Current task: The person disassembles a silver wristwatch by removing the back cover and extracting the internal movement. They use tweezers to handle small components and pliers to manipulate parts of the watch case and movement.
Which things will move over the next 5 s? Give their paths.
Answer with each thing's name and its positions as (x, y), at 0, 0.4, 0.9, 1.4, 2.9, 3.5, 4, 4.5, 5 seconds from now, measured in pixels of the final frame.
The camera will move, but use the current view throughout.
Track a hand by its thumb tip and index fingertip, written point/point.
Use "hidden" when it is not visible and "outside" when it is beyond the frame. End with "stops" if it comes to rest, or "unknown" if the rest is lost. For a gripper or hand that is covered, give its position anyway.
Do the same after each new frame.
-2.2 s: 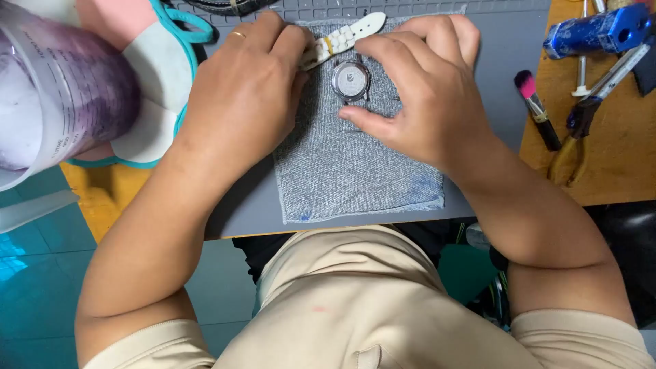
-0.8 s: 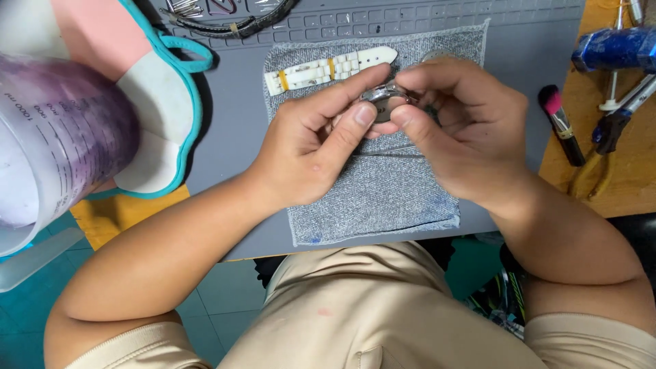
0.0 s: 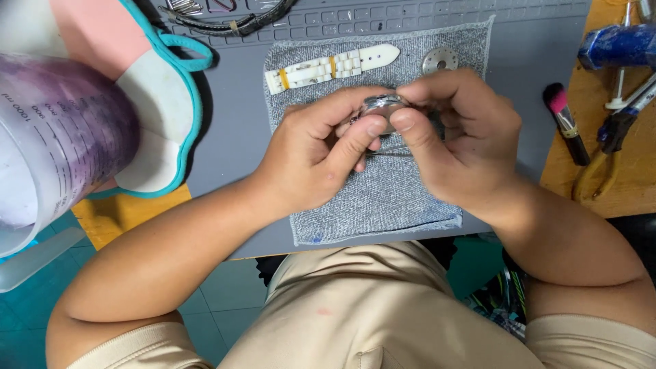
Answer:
silver watch case: (382, 112) (383, 109) (387, 106) (384, 105) (387, 108) (396, 105) (395, 126) (399, 119) (386, 104)
round silver watch back cover: (382, 117) (383, 114) (387, 110) (384, 109) (387, 112) (397, 107) (399, 127) (401, 121) (387, 109)
left hand: (379, 125)/(395, 97) (366, 109)/(391, 97) (372, 113)/(387, 97) (371, 107)/(385, 101) (371, 105)/(385, 100) (396, 151)/(390, 58) (396, 165)/(397, 93) (393, 156)/(395, 85) (377, 123)/(394, 86)
right hand: (400, 117)/(410, 95) (399, 112)/(402, 88) (407, 108)/(402, 77) (406, 110)/(400, 78) (407, 101)/(400, 76) (421, 105)/(423, 75) (410, 138)/(413, 83) (405, 134)/(420, 71) (406, 99)/(405, 82)

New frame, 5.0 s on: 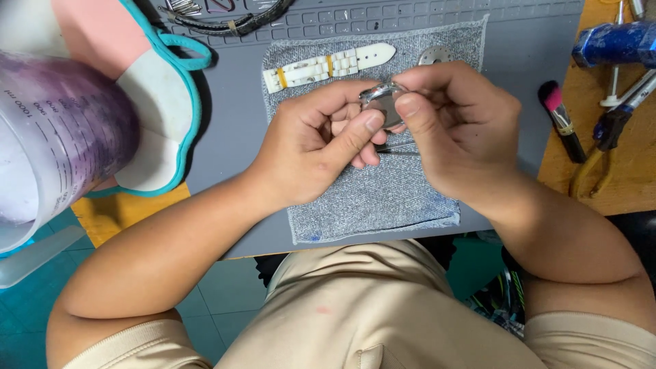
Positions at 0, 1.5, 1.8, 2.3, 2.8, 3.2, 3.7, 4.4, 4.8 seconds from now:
silver watch case: (384, 105) (382, 104) (382, 102) (385, 106) (386, 120) (379, 120) (386, 136) (379, 111) (355, 96)
round silver watch back cover: (385, 109) (383, 108) (383, 106) (387, 110) (390, 123) (383, 121) (390, 138) (385, 112) (376, 97)
left hand: (376, 123)/(392, 87) (369, 113)/(380, 99) (366, 111)/(380, 90) (378, 124)/(381, 87) (374, 158)/(381, 107) (383, 154)/(398, 91) (384, 165)/(402, 112) (373, 136)/(388, 84) (342, 88)/(376, 68)
right hand: (403, 99)/(403, 83) (388, 116)/(390, 79) (392, 113)/(390, 77) (393, 112)/(396, 76) (393, 122)/(415, 112) (386, 124)/(403, 108) (366, 153)/(410, 126) (384, 140)/(408, 96) (340, 190)/(361, 102)

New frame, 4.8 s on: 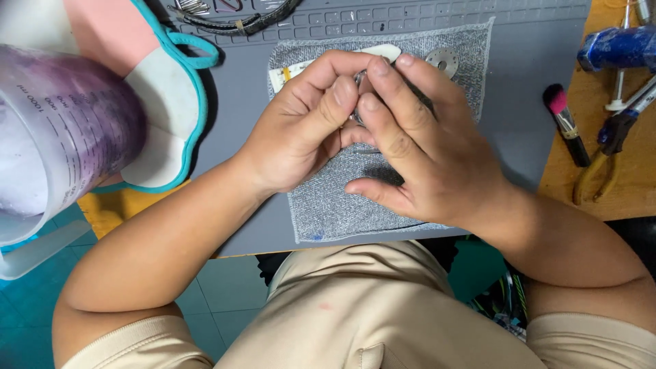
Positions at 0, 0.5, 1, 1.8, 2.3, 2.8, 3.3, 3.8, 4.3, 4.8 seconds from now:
silver watch case: (361, 97) (366, 82) (362, 100) (373, 128) (375, 88) (361, 92) (365, 95) (355, 110) (380, 132) (386, 111)
round silver watch back cover: (382, 99) (372, 80) (369, 99) (373, 127) (380, 87) (366, 92) (370, 94) (360, 110) (385, 134) (387, 116)
left hand: (348, 89)/(382, 71) (362, 127)/(370, 33) (347, 111)/(380, 124) (353, 83)/(367, 124) (360, 110)/(376, 57) (338, 78)/(382, 48) (348, 128)/(396, 91) (336, 86)/(364, 149) (361, 129)/(376, 168) (366, 116)/(389, 132)
right hand: (344, 190)/(367, 104) (349, 173)/(382, 85) (350, 206)/(369, 101) (397, 133)/(385, 129) (369, 145)/(385, 92) (356, 160)/(370, 100) (357, 176)/(379, 103) (358, 193)/(366, 130) (383, 157)/(390, 102) (393, 117)/(397, 101)

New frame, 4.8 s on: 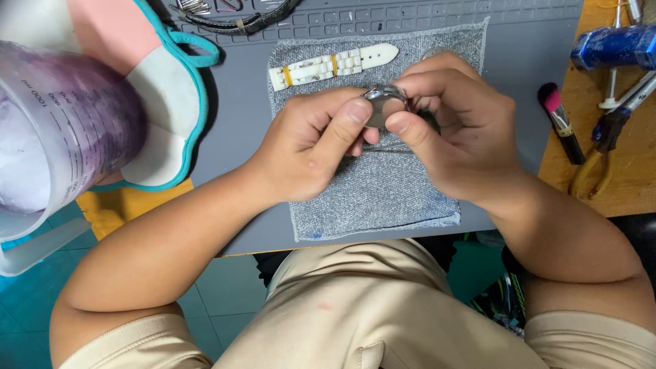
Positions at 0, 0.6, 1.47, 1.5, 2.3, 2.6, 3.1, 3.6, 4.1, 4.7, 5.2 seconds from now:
silver watch case: (383, 106) (382, 113) (384, 120) (383, 117) (385, 113) (382, 104) (392, 107) (399, 107) (404, 103) (404, 109) (403, 98)
round silver watch back cover: (384, 111) (382, 118) (384, 126) (383, 122) (385, 118) (383, 109) (392, 111) (400, 113) (405, 108) (406, 113) (406, 102)
left hand: (364, 110)/(386, 127) (385, 133)/(380, 129) (392, 147)/(390, 121) (394, 149)/(390, 120) (386, 133)/(388, 120) (365, 105)/(391, 90) (374, 118)/(403, 90) (373, 122)/(402, 90) (374, 122)/(399, 88) (383, 136)/(402, 93) (377, 132)/(399, 80)
right hand: (391, 112)/(394, 97) (398, 115)/(401, 107) (403, 124)/(396, 108) (406, 123)/(393, 104) (405, 112)/(405, 107) (404, 109)/(388, 92) (397, 121)/(399, 97) (398, 120)/(405, 90) (385, 113)/(408, 86) (401, 121)/(410, 86) (391, 115)/(433, 100)

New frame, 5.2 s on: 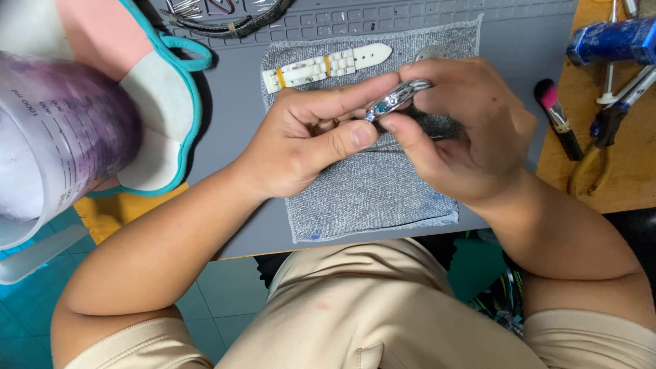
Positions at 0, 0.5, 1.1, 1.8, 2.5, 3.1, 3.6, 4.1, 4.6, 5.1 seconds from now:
silver watch case: (395, 99) (384, 110) (379, 132) (374, 126) (342, 68) (344, 92) (350, 93) stops
round silver watch back cover: (398, 104) (388, 112) (382, 135) (395, 148) (399, 95) (395, 84) stops
metal tweezers: (390, 151) (390, 151) (390, 151) (390, 151) (390, 151) (390, 151) (390, 151) (390, 151) (390, 151) (480, 115)
small flat metal blade: hidden hidden hidden hidden hidden (418, 112) (420, 113) (437, 68) (455, 20) outside
left hand: (369, 134)/(391, 82) (379, 156)/(392, 71) (378, 168)/(411, 96) (366, 163)/(406, 108) (323, 75)/(352, 31) (355, 97)/(371, 79) (359, 97)/(375, 83) (358, 98)/(373, 94) (362, 103)/(375, 96) (359, 101)/(371, 91)
right hand: (383, 117)/(424, 101) (371, 134)/(404, 101) (369, 146)/(403, 126) (374, 163)/(424, 151) (386, 90)/(381, 90) (446, 68)/(442, 61) (421, 126)/(424, 114) (491, 13)/(494, 33) (490, 44)/(492, 27) (489, 137)/(491, 112)

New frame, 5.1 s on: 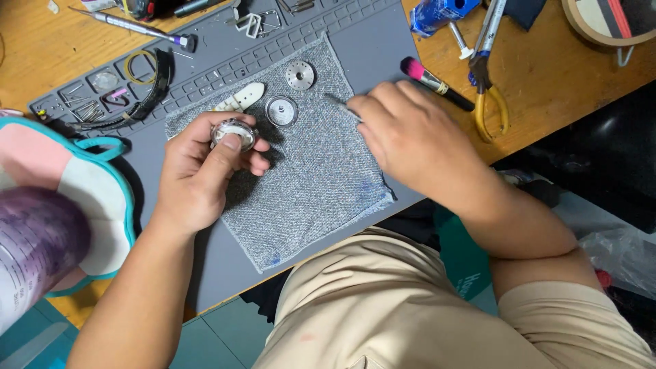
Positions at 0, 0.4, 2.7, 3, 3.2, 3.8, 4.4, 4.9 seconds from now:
metal tweezers: (351, 110) (368, 108) stops
left hand: (238, 137)/(252, 125) (243, 136)/(256, 125) (248, 147)/(261, 131) (247, 147)/(260, 132) (247, 147)/(260, 131) (230, 140)/(257, 113) (240, 150)/(258, 112) (238, 146)/(246, 128)
right hand: (362, 125)/(353, 105) (519, 15)/(516, 2) outside unknown

